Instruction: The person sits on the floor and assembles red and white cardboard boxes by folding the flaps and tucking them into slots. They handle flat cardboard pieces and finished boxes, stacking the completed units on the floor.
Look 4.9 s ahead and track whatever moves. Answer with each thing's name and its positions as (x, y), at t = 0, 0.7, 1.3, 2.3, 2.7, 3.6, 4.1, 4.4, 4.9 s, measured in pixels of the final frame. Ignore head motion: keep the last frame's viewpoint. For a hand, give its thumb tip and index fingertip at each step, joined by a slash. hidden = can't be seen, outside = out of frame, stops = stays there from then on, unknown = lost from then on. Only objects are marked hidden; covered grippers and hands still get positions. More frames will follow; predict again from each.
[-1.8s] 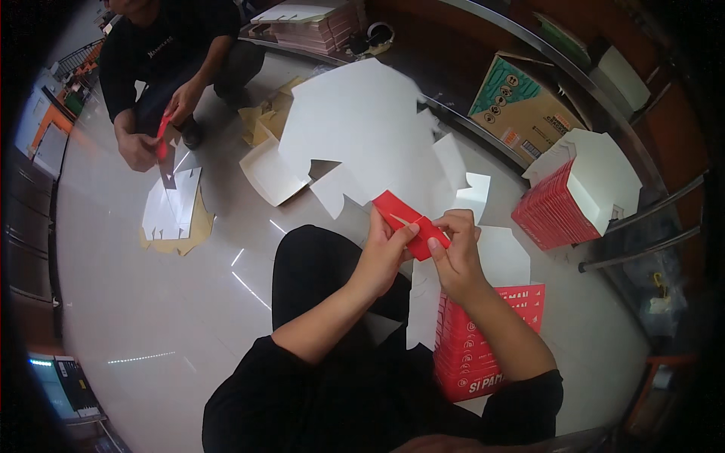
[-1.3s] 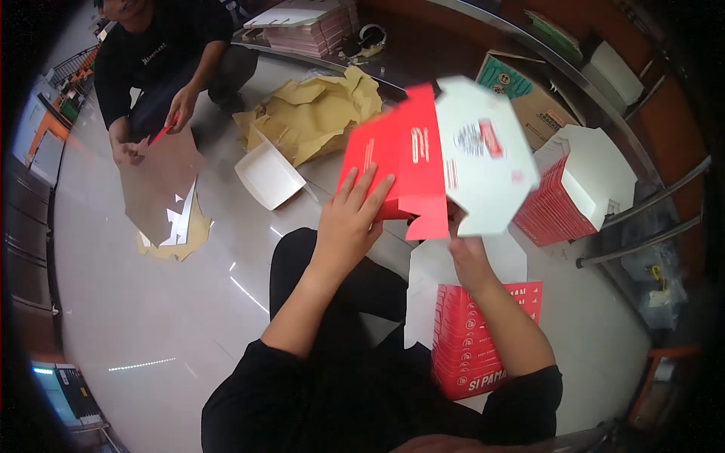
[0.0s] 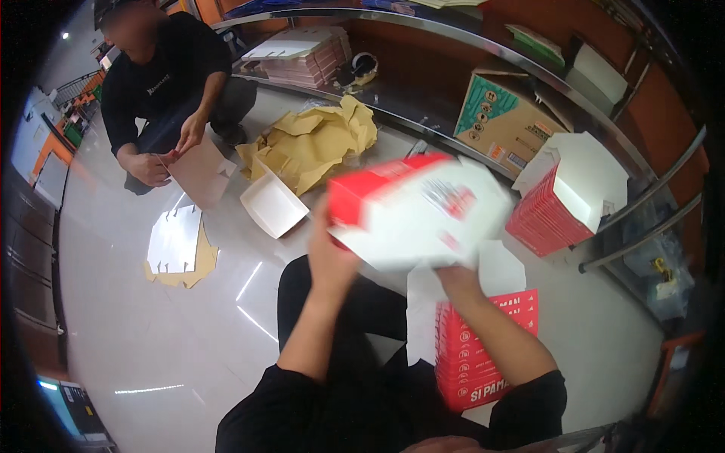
red and white cardboard box: (408, 210) (338, 232) (371, 243) (367, 256) (349, 237) (361, 231) (393, 264) (398, 262) (392, 271)
left hand: (366, 232)/(333, 198) (262, 238)/(275, 221) (319, 237)/(327, 223) (403, 268)/(397, 244) (362, 246)/(366, 225) (372, 242)/(367, 216) (398, 285)/(394, 238) (395, 289)/(396, 242) (398, 285)/(391, 234)
right hand: (424, 247)/(442, 222) (407, 258)/(402, 228) (410, 253)/(400, 252) (433, 242)/(430, 215) (398, 278)/(398, 245) (401, 273)/(398, 238) (424, 253)/(416, 238) (430, 237)/(415, 227) (414, 253)/(400, 253)

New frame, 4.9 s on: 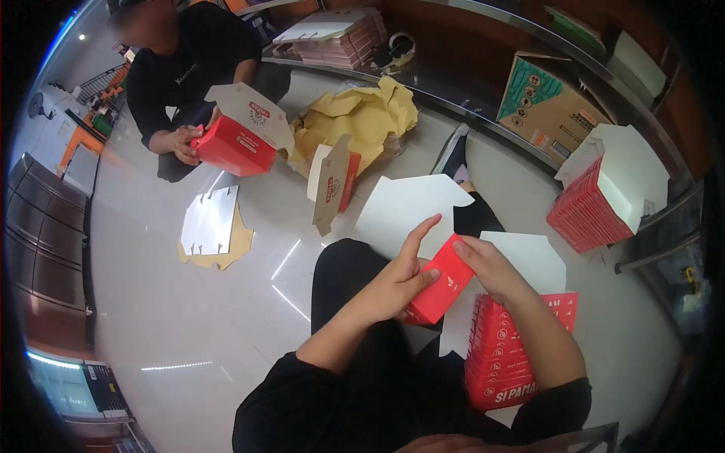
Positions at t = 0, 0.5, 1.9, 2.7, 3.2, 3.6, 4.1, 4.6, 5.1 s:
red and white cardboard box: (433, 260) (441, 271) (462, 193) (495, 291) (475, 323) (481, 320) (483, 325) (475, 327) (469, 328)
stack of nested red boxes: (510, 345) (510, 345) (510, 345) (522, 350) (523, 360) (531, 362) (523, 363) stops
left hand: (438, 276)/(434, 222) (440, 287)/(445, 230) (429, 242)/(420, 227) (462, 355)/(477, 341) (471, 283)/(478, 249) (513, 299)/(521, 278) (519, 315)/(525, 297) (498, 294)/(504, 288) (501, 297)/(507, 294)
right hand: (456, 242)/(442, 241) (454, 260)/(456, 246) (553, 236)/(553, 217) (542, 312)/(542, 279) (524, 302)/(525, 289) (539, 289)/(533, 295) (533, 287)/(530, 295) (530, 284)/(527, 293) (518, 283)/(521, 299)

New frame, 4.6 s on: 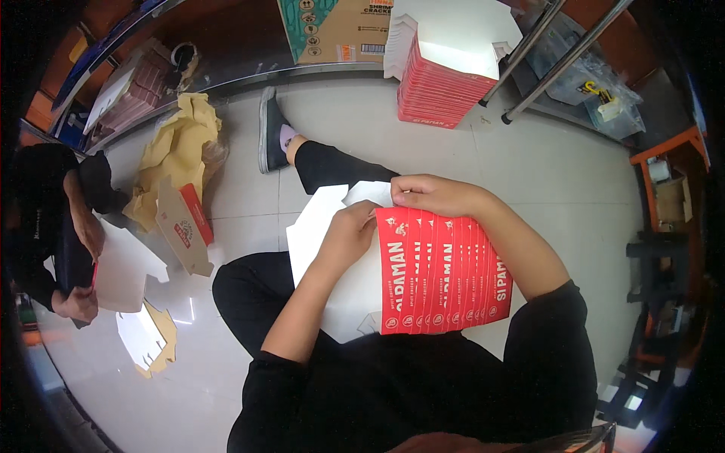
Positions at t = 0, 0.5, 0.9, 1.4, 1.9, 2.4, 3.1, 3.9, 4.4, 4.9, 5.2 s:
red and white cardboard box: (374, 270) (372, 274) (375, 271) (390, 244) (387, 184) (386, 181) (387, 184) (393, 184) (385, 191) (381, 196) (381, 196)
stack of nested red boxes: (447, 272) (445, 274) (444, 273) (446, 260) (399, 257) (396, 255) (424, 253) (436, 249) (428, 253) (412, 265) (412, 265)
red and white cardboard box: (125, 270) (125, 270) (125, 270) (125, 270) (125, 270) (125, 270) (125, 270) (125, 270) (125, 270) (125, 270) (161, 254)
left hand: (378, 224)/(380, 213) (384, 224)/(388, 217) (400, 223)/(400, 214) (370, 206)/(377, 194) (333, 193)/(341, 204) (323, 194)/(341, 205) (364, 213)/(365, 218) (367, 219)/(367, 222) (361, 224)/(361, 224) (210, 249)/(196, 237) (205, 262)/(200, 258)
right hand: (395, 198)/(402, 207) (384, 204)/(403, 214) (384, 193)/(409, 210) (401, 175)/(416, 187) (440, 164)/(429, 180) (448, 167)/(441, 186) (405, 169)/(396, 164) unknown

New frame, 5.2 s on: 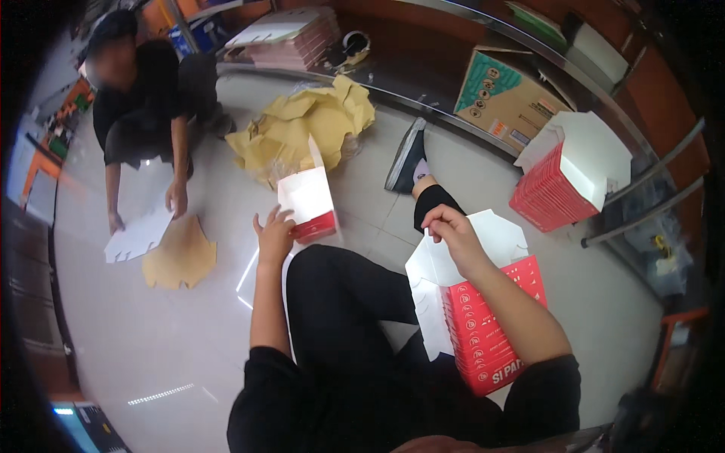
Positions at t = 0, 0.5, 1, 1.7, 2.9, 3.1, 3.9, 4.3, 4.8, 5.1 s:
red and white cardboard box: (481, 266) (481, 266) (481, 266) (480, 286) hidden hidden hidden hidden hidden hidden
stack of nested red boxes: (489, 326) (489, 326) (489, 326) (503, 329) (502, 340) (502, 336) (494, 342) (495, 336) (509, 328) (512, 327)
red and white cardboard box: (307, 202) (400, 217) (452, 201) (497, 247) (508, 279) (501, 278) (469, 302) (474, 290) (505, 263) (514, 259)
left hand: (293, 229)/(292, 224) (407, 247)/(401, 225) (409, 263)/(405, 240) (457, 272)/(460, 273) (494, 282)/(496, 275) (495, 280)/(498, 274) (484, 270)/(485, 264) (488, 266)/(488, 260) (468, 251)/(479, 262) (466, 255)/(470, 271)
right hand: (432, 225)/(424, 225) (401, 282)/(430, 194) (450, 214)/(479, 166) (522, 296)/(525, 256) (512, 276)/(512, 278) (511, 275)/(511, 278) (512, 264)/(508, 275) (516, 260)/(514, 278) (544, 261)/(531, 263) (556, 254)/(546, 248)

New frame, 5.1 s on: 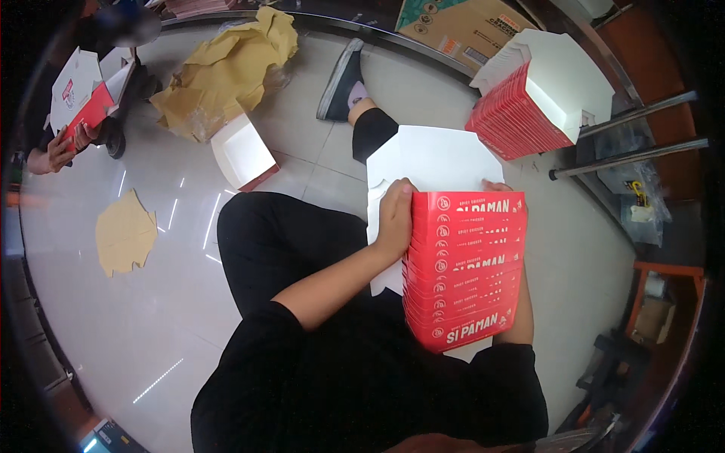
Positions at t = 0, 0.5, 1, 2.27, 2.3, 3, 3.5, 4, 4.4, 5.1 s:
red and white cardboard box: (459, 193) (458, 191) (455, 198) (559, 273) (559, 273) (559, 273) (559, 273) hidden hidden hidden
red and white cardboard box: (244, 153) (244, 153) (244, 153) (248, 140) (259, 149) (353, 139) (391, 172) (418, 189) (401, 182) (381, 193)
left hand: (404, 186)/(412, 204) (402, 186)/(409, 208) (433, 211)/(426, 210) (274, 174)/(273, 153) (282, 178)/(283, 156) (378, 224)/(389, 200) (396, 226)/(416, 192) (412, 224)/(431, 183) (408, 241)/(425, 198) (373, 212)/(385, 186)
right hand: (518, 185)/(505, 177) (504, 188)/(491, 182) (483, 197)/(472, 195) (386, 169)/(383, 171) (386, 169)/(383, 171) (397, 198)/(397, 199) (382, 313)/(365, 318) (344, 296)/(346, 297) (417, 239)/(416, 229) (445, 200)/(438, 176)

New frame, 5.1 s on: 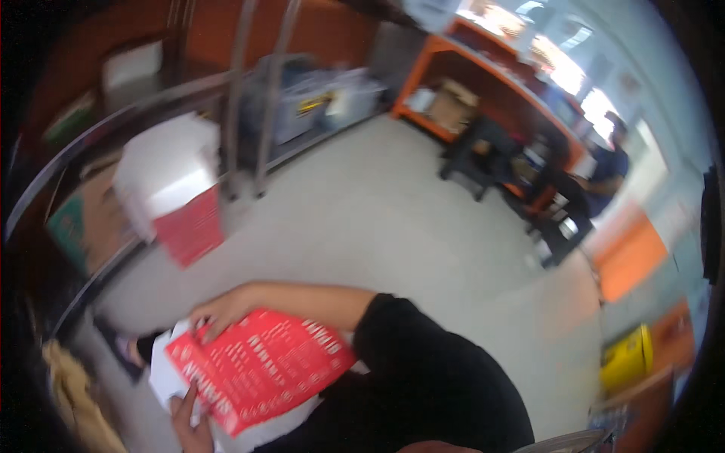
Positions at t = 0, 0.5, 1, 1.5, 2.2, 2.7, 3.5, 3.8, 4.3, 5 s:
stack of nested red boxes: (272, 362) (270, 369) (274, 376) (282, 370) (282, 367) (285, 356) (289, 351) (287, 336) (246, 358) (246, 360)
red and white cardboard box: (198, 383) (183, 378) (198, 387) (218, 396) (235, 380) (241, 370) (244, 364) (231, 333) (188, 313) (184, 314)
left hand: (205, 401)/(190, 381) (176, 360)/(174, 345) (192, 373)/(189, 356) (209, 361)/(200, 353) (214, 351)/(205, 345) (217, 346)/(211, 343) (224, 340)/(218, 337) (180, 352)/(181, 332) (166, 351)/(169, 344) (167, 362)/(176, 364)
right hand: (209, 346)/(196, 334) (207, 356)/(194, 344) (210, 368)/(194, 349) (226, 356)/(203, 336) (217, 337)/(219, 328) (204, 308)/(217, 325) (211, 302)/(227, 313) (218, 277)/(223, 294) (226, 262)/(216, 275) (216, 271)/(215, 281)

